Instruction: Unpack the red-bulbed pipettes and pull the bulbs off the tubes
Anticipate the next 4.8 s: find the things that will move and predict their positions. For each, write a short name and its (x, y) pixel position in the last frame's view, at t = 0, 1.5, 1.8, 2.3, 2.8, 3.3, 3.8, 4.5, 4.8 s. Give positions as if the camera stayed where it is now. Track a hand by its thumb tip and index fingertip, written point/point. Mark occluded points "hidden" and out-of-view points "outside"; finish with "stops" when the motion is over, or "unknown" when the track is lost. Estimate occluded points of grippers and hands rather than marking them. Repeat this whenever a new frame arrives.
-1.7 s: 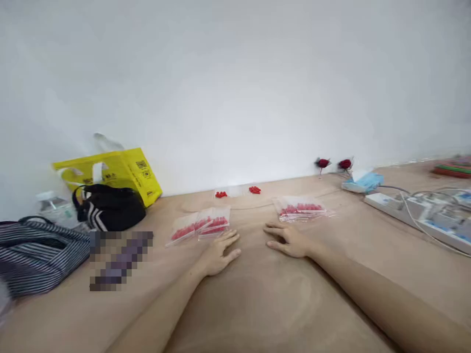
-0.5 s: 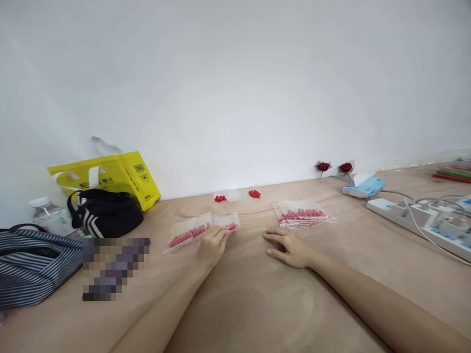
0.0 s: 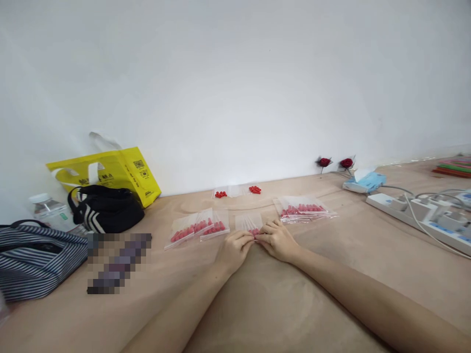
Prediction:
clear zip bag: (249, 225) (253, 225) (253, 224) (252, 225) (250, 227) (255, 232) (253, 237) stops
right hand: (258, 240)/(255, 242) (251, 235)/(253, 242) (254, 235)/(255, 241) (254, 240)/(253, 243) (258, 231)/(257, 235) (276, 231)/(270, 234) (265, 240)/(263, 239) (268, 248)/(265, 241) (265, 244)/(262, 237)

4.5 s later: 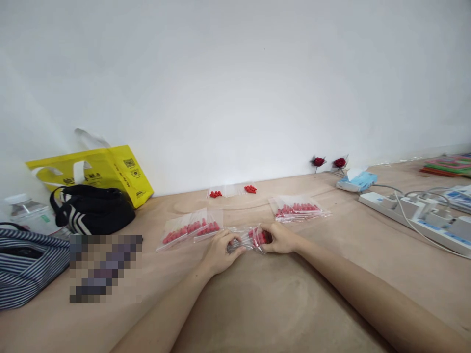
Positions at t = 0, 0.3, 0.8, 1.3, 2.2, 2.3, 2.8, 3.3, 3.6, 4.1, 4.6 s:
clear zip bag: (247, 239) (246, 238) (248, 235) (246, 238) (245, 241) (245, 242) (245, 245) (245, 246) (247, 244) (245, 250) (240, 253)
bunch of red-bulbed pipettes: (257, 236) (258, 233) (265, 223) (280, 206) (263, 219) stops
bunch of red-bulbed pipettes: hidden hidden (243, 236) (243, 236) (243, 236) (243, 236) (243, 236) (251, 249) (268, 224) (274, 212) (272, 217)
left hand: (244, 247)/(241, 244) (241, 248)/(239, 242) (240, 252)/(247, 235) (232, 252)/(240, 239) (234, 252)/(236, 238) (233, 253)/(236, 239) (234, 260)/(242, 247) (234, 259)/(241, 245) (232, 258)/(240, 246) (243, 261)/(249, 245) (253, 282)/(257, 257)
right hand: (263, 248)/(260, 241) (260, 244)/(257, 237) (267, 227)/(268, 223) (278, 206)/(273, 204) (267, 228)/(264, 223) (270, 228)/(267, 226) (256, 247)/(254, 235) (257, 254)/(258, 245) (268, 226)/(271, 223) (278, 211)/(271, 209) (267, 222)/(267, 219)

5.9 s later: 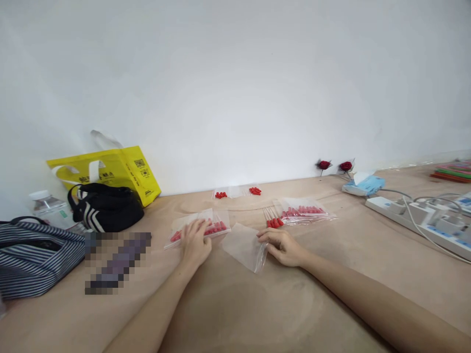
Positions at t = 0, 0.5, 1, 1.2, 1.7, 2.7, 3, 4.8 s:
clear zip bag: (245, 246) (251, 234) (300, 205) stops
clear zip bag: (180, 230) (180, 228) (233, 229) (249, 235) (248, 233) (246, 232) (247, 232) (253, 246)
left hand: (205, 237)/(211, 223) (175, 236)/(181, 233) (230, 238)/(241, 231) (252, 248)/(258, 246) (242, 249)/(246, 253) (248, 247)/(251, 249) (247, 246)/(250, 253) (248, 257)/(248, 239)
right hand: (265, 246)/(257, 245) (267, 237)/(257, 234) (313, 203)/(309, 203) (303, 208)/(302, 206) (257, 249)/(256, 249) (254, 246)/(251, 250) (252, 247)/(252, 252) unknown

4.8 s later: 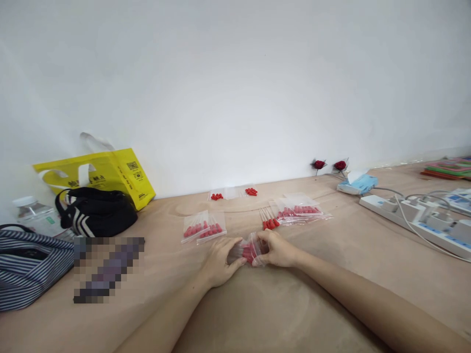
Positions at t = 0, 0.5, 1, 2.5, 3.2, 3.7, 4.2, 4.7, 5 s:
bunch of red-bulbed pipettes: hidden hidden (251, 252) (259, 217) (254, 221) stops
bunch of red-bulbed pipettes: hidden hidden hidden (244, 256) (244, 256) (245, 256) (251, 252) (259, 247) (273, 223)
left hand: (244, 260)/(244, 241) (245, 260)/(243, 241) (244, 258)/(243, 241) (235, 259)/(235, 240) (235, 259)/(235, 240) (234, 256)/(237, 242) (234, 256)/(235, 240) (234, 257)/(236, 247) (231, 260)/(238, 246)

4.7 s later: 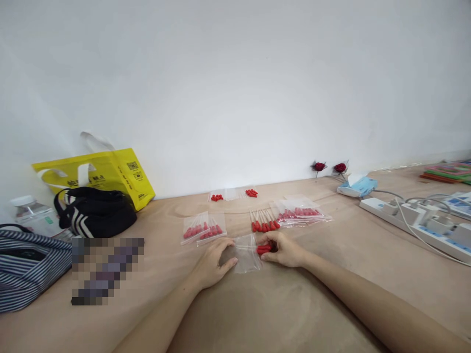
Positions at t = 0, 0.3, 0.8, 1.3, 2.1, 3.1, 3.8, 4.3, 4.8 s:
clear zip bag: (244, 254) (241, 256) (233, 260) (236, 263) (173, 237) (170, 239) stops
clear zip bag: (194, 227) (194, 227) (194, 227) (194, 227) (194, 227) (206, 210) (240, 233) (239, 235) (238, 237)
bunch of red-bulbed pipettes: (259, 249) (274, 225) (270, 218) (267, 221) hidden hidden hidden hidden hidden
left hand: (234, 259)/(237, 249) (231, 262)/(239, 248) (243, 259)/(243, 247) (237, 253)/(234, 249) (174, 226)/(170, 221) (206, 212)/(206, 212) (240, 249)/(242, 253) (241, 252)/(239, 258) (244, 252)/(241, 260)
right hand: (263, 258)/(260, 249) (277, 228)/(280, 225) (267, 217)/(267, 221) (262, 223)/(263, 222) (261, 235)/(255, 228) (262, 241)/(256, 240) (264, 248)/(264, 244) (257, 251)/(251, 253) (248, 250)/(248, 254)

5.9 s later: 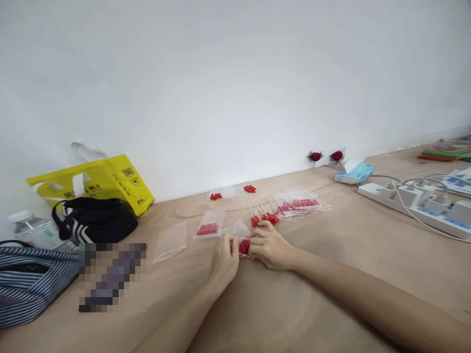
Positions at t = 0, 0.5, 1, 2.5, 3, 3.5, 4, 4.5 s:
clear zip bag: (239, 240) (246, 246) (250, 253) (251, 251) (250, 254) (245, 255) stops
bunch of red-bulbed pipettes: hidden hidden hidden (259, 239) (259, 239) (274, 213) (261, 212) (260, 212)
left hand: (235, 239)/(237, 245) (244, 254)/(249, 241) (245, 260)/(247, 248) (243, 260)/(245, 244) (242, 260)/(244, 243) (232, 261)/(238, 246) stops
right hand: (251, 255)/(252, 259) (265, 245)/(264, 247) unknown

